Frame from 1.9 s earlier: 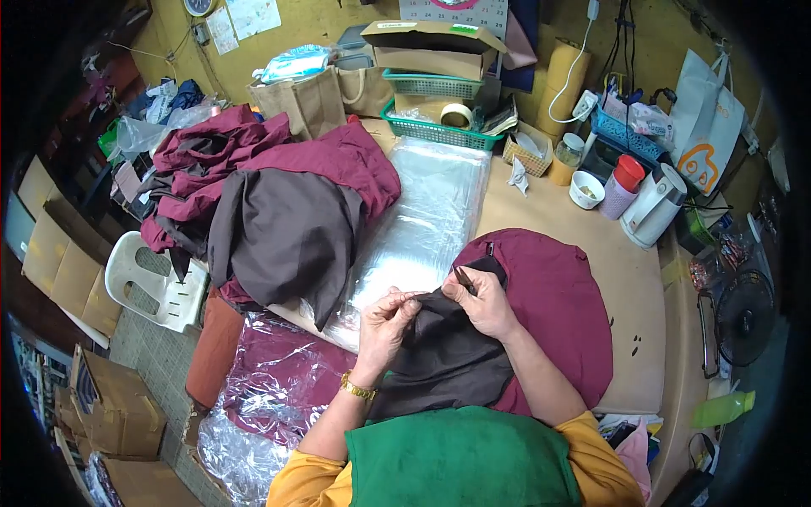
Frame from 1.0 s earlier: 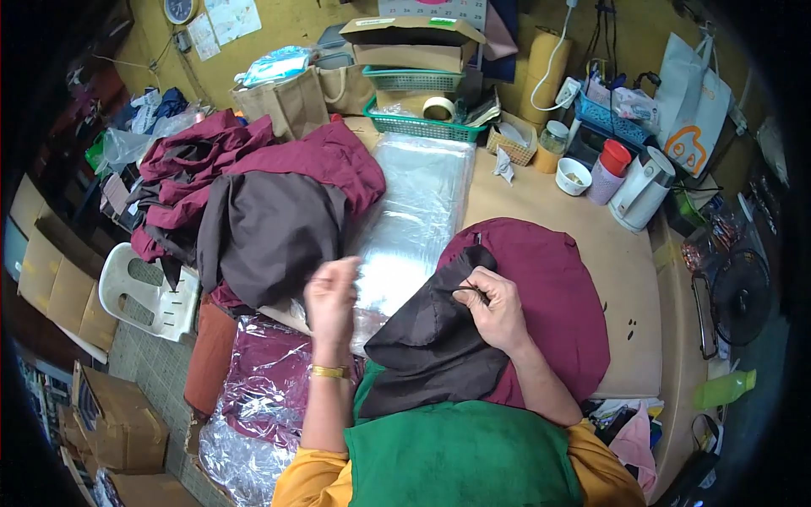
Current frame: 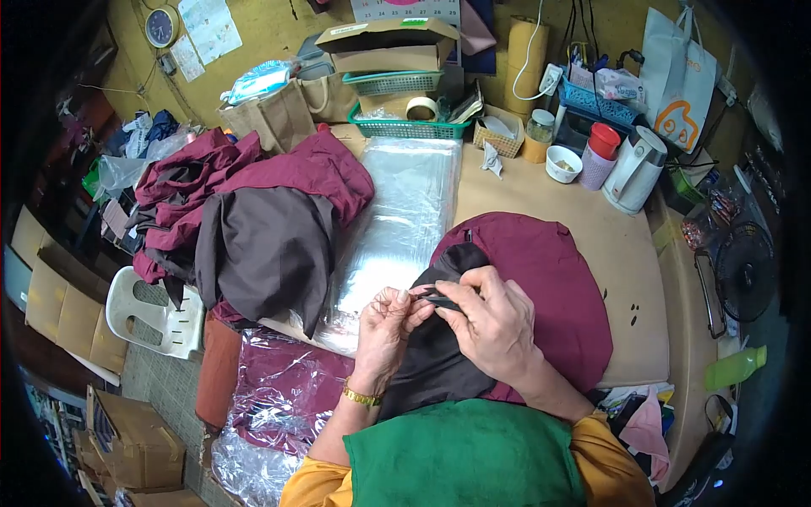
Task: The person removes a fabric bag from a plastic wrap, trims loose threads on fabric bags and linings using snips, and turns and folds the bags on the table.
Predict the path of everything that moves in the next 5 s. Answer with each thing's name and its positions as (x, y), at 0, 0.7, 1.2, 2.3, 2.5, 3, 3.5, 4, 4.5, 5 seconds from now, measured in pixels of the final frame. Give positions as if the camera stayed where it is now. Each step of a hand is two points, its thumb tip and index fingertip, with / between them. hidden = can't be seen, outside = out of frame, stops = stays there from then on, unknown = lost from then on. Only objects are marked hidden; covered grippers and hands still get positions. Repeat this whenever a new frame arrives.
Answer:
maroon fabric bag with dark lining: (502, 314) (503, 321) (495, 318) (491, 323) (492, 323) (494, 315) (493, 318) (495, 317) (484, 309) (516, 296)
black thread snips: (444, 300) (459, 292) (466, 291) (478, 281) (478, 279) (452, 290) (431, 289) (436, 289) (499, 212) (509, 252)
left hand: (398, 291)/(406, 301) (395, 290)/(406, 302) (425, 298)/(421, 284) (410, 300)/(412, 303) (410, 300)/(412, 304) (402, 296)/(407, 302) (407, 305)/(413, 310) (410, 308)/(415, 316) (404, 302)/(393, 278) (317, 294)/(324, 318)
right hand: (447, 310)/(449, 284) (442, 291)/(455, 276) (437, 296)/(453, 299) (448, 286)/(470, 298) (448, 283)/(468, 295) (446, 292)/(456, 269) (443, 297)/(443, 285) (437, 291)/(442, 284) (475, 208)/(462, 203) (513, 270)/(494, 249)

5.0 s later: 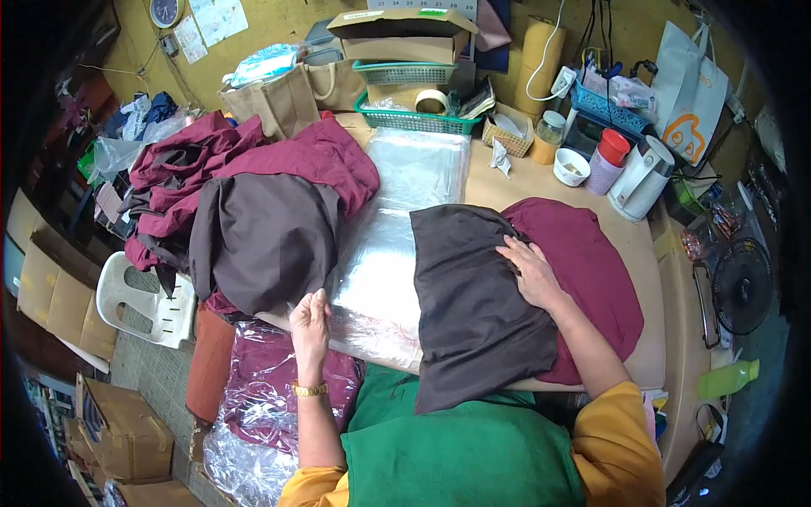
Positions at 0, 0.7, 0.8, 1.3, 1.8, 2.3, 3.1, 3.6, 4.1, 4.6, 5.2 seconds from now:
maroon fabric bag with dark lining: (522, 298) (519, 296) (520, 292) (517, 291) (518, 294) (530, 264) (520, 263) (517, 264) (525, 262) (539, 253) (530, 258)
black thread snips: (517, 253) (442, 270) (431, 272) (420, 274) (459, 268) (462, 225) (424, 284) (422, 295) (464, 270) (496, 238) (452, 300)
left hand: (319, 289)/(326, 314) (396, 284)/(393, 288) (396, 282)/(394, 286) (397, 279)/(395, 284) (384, 285)/(389, 287) (413, 297)/(418, 316) (405, 290)/(412, 307) (403, 291)/(410, 309) (342, 299)/(347, 318) (416, 318)/(410, 333) (330, 305)/(338, 325)
right hand: (520, 272)/(502, 249) (441, 279)/(440, 262) (432, 281)/(433, 267) (426, 279)/(427, 273) (444, 268)/(455, 259) (455, 234)/(460, 228) (432, 287)/(434, 269) (433, 296)/(435, 276) (462, 270)/(467, 260) (487, 234)/(495, 233) (444, 308)/(442, 279)

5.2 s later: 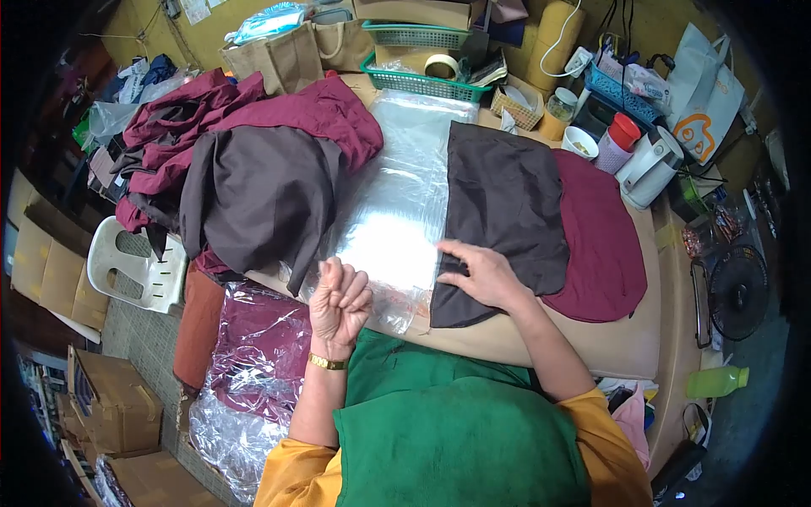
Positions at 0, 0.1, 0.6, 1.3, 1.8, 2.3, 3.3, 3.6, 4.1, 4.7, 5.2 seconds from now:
black thread snips: (454, 265) (453, 264) (485, 241) (467, 252) (454, 258) (477, 245) (452, 283) (446, 285) (497, 267) (485, 274) (503, 264)
left hand: (326, 261)/(334, 284) (337, 262)/(346, 274) (432, 275)/(421, 285) (337, 253)/(348, 255) (387, 264)/(391, 281) (444, 289)/(440, 290) (427, 287)/(433, 294) (429, 288)/(436, 296) (375, 297)/(379, 322) (381, 324)/(370, 325) (451, 288)/(444, 295)
right hand: (445, 273)/(445, 242) (444, 274)/(448, 254) (470, 234)/(471, 242) (449, 254)/(454, 242) (447, 267)/(453, 256) (461, 244)/(468, 239) (460, 293)/(464, 278) (458, 292)/(460, 280) (479, 271)/(488, 252) (464, 274)/(470, 278) (484, 262)/(482, 275)

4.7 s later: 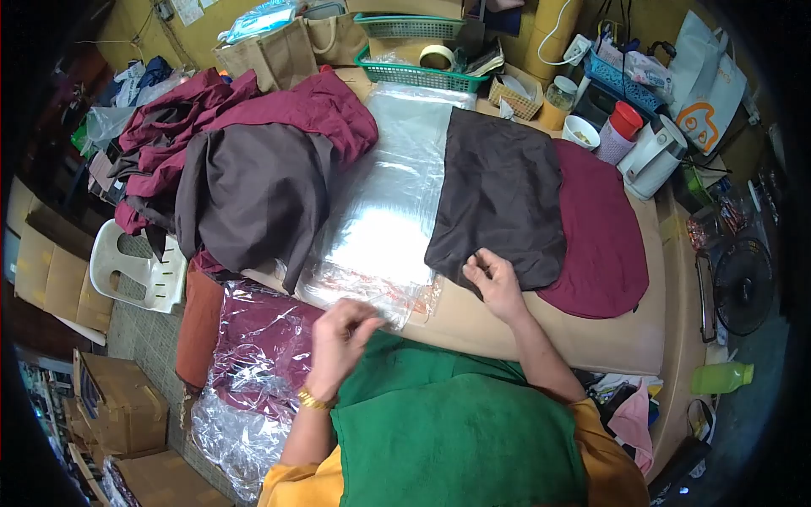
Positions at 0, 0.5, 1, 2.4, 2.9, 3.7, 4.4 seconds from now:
maroon fabric bag with dark lining: (537, 213) (548, 216) (532, 220) (521, 218) stops
black thread snips: (483, 269) (502, 258) (496, 257) (431, 321) (497, 262) (442, 302) (462, 282)
left hand: (376, 321)/(365, 322) (448, 284)/(441, 291) (299, 286)/(309, 307) (411, 313)/(429, 311) (284, 335)/(331, 290) (389, 309)/(391, 304) (355, 300)/(358, 324)
right hand: (461, 269)/(468, 273) (481, 256)/(480, 270) (482, 251)/(474, 270) (414, 331)/(412, 309) (473, 256)/(482, 269) (412, 297)/(429, 303) (434, 289)/(438, 274)

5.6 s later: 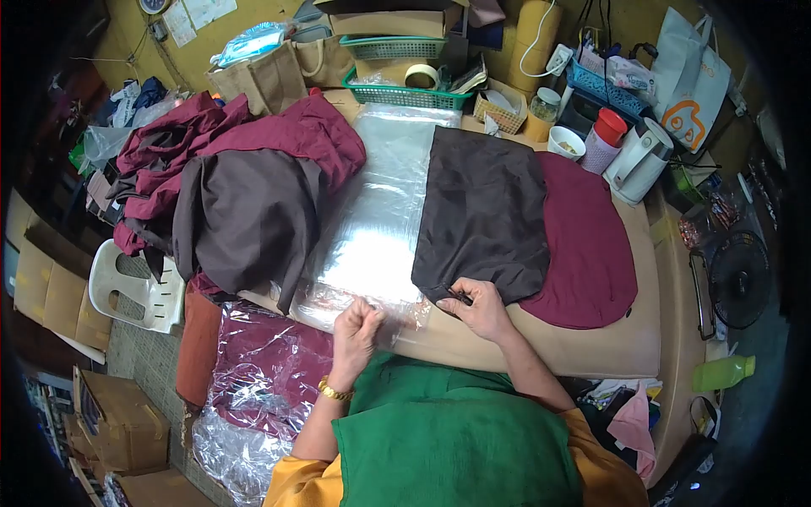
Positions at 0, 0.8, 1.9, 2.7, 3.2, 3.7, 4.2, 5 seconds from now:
maroon fabric bag with dark lining: (527, 228) (522, 236) (511, 286) (503, 277) (500, 287) (506, 280) stops
black thread snips: (460, 297) (445, 329) (409, 265) (603, 228) (504, 245) (504, 285) (502, 298) (512, 296)
left hand: (381, 309)/(371, 327) (349, 366)/(350, 363) (443, 366)/(438, 308) (469, 353)/(471, 309) (470, 386)/(491, 363) (481, 387)/(501, 350) (473, 340)/(473, 313) (472, 309)/(473, 296)
right hand: (439, 304)/(447, 297) (433, 327)/(439, 319) (417, 274)/(401, 251) (582, 228)/(578, 221) (501, 250)/(499, 234) (489, 287)/(486, 289) (486, 305)/(494, 298) (491, 293)/(499, 296)

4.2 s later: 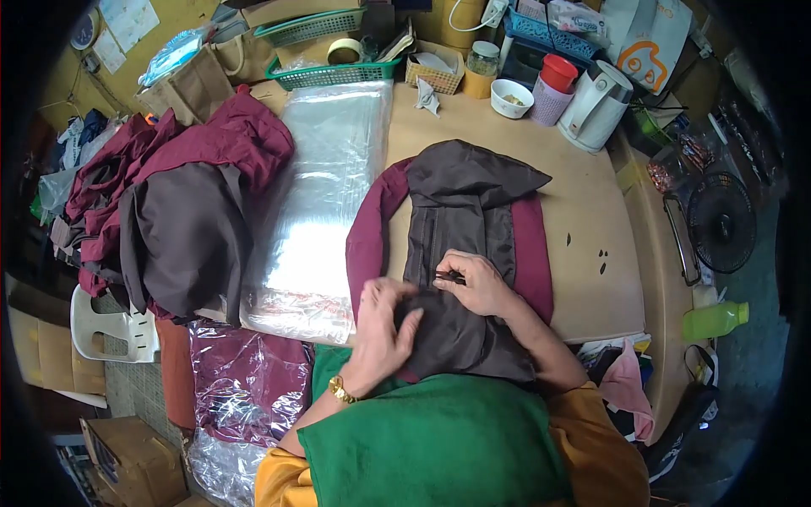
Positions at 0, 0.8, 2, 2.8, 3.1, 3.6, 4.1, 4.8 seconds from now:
maroon fabric bag with dark lining: (456, 256) (454, 251) (454, 259) (455, 268) (459, 274) (370, 110) (400, 236) (399, 251)
black thread snips: (450, 276) (459, 274) (537, 141) (507, 152) stops
left hand: (424, 326)/(419, 298) (420, 292)/(419, 277) (366, 287)/(332, 253) (374, 286)/(362, 247) (386, 282)/(400, 266) (159, 68)/(181, 38) (443, 306)/(465, 258) (381, 271)/(373, 260)
right hand: (436, 284)/(444, 275) (437, 272)/(448, 274) (534, 149)/(538, 135) (460, 246)/(474, 228) (411, 261)/(412, 265) (624, 188)/(601, 199) (499, 253)/(483, 240) (491, 335)/(499, 309)

